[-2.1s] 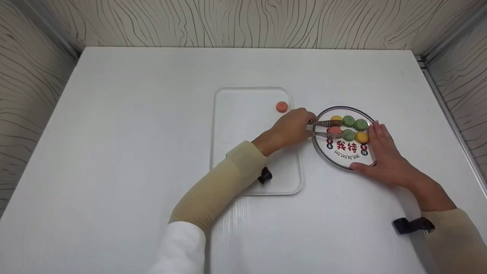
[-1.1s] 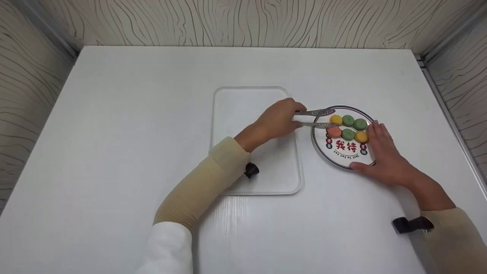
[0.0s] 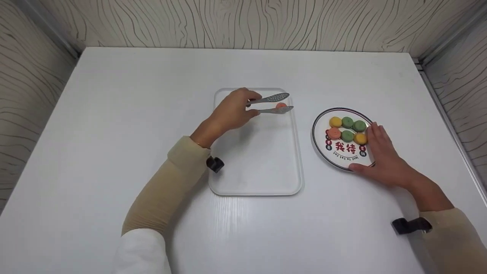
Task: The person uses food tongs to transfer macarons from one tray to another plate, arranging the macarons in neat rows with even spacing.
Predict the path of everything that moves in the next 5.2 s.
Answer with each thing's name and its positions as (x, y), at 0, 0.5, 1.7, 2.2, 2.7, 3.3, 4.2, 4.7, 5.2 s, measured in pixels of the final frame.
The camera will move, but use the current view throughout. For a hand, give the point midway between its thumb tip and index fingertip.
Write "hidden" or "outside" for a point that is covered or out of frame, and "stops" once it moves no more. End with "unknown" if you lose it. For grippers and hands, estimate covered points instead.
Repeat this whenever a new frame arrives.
metal food tongs: (256, 107) (249, 109) (254, 112) (252, 111) (255, 111) (262, 113) (278, 119) (290, 122) (301, 129)
pink macaron: (281, 107) (281, 107) (284, 110) (283, 110) (286, 110) (294, 113) (310, 120) (323, 126) (332, 133)
left hand: (266, 114) (260, 115) (265, 118) (264, 118) (266, 119) (272, 121) (287, 127) (298, 131) (308, 137)

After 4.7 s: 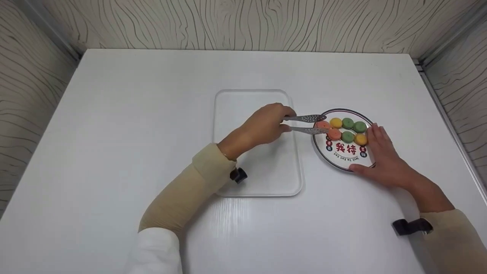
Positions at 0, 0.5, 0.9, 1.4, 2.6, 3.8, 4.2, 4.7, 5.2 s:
metal food tongs: (291, 123) (301, 130) (306, 135) (306, 139) (309, 137) (300, 125) (288, 120) (272, 118) (244, 107)
pink macaron: (323, 126) (332, 134) (336, 141) (334, 146) stops
left hand: (298, 132) (308, 137) (313, 143) (313, 146) (316, 144) (308, 132) (297, 129) (281, 126) (254, 114)

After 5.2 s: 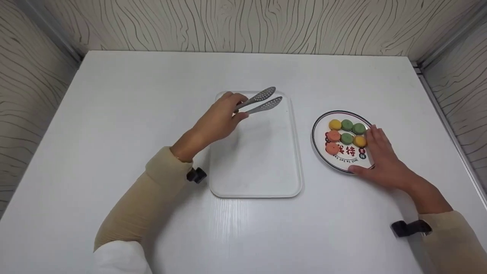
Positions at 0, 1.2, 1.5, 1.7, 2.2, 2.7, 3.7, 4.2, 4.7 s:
metal food tongs: (243, 109) (198, 109) (193, 111) (189, 113) (186, 116) (182, 123) (176, 130) stops
left hand: (254, 115) (209, 112) (203, 115) (200, 116) (196, 119) (190, 122) (182, 131) (183, 133) (184, 129)

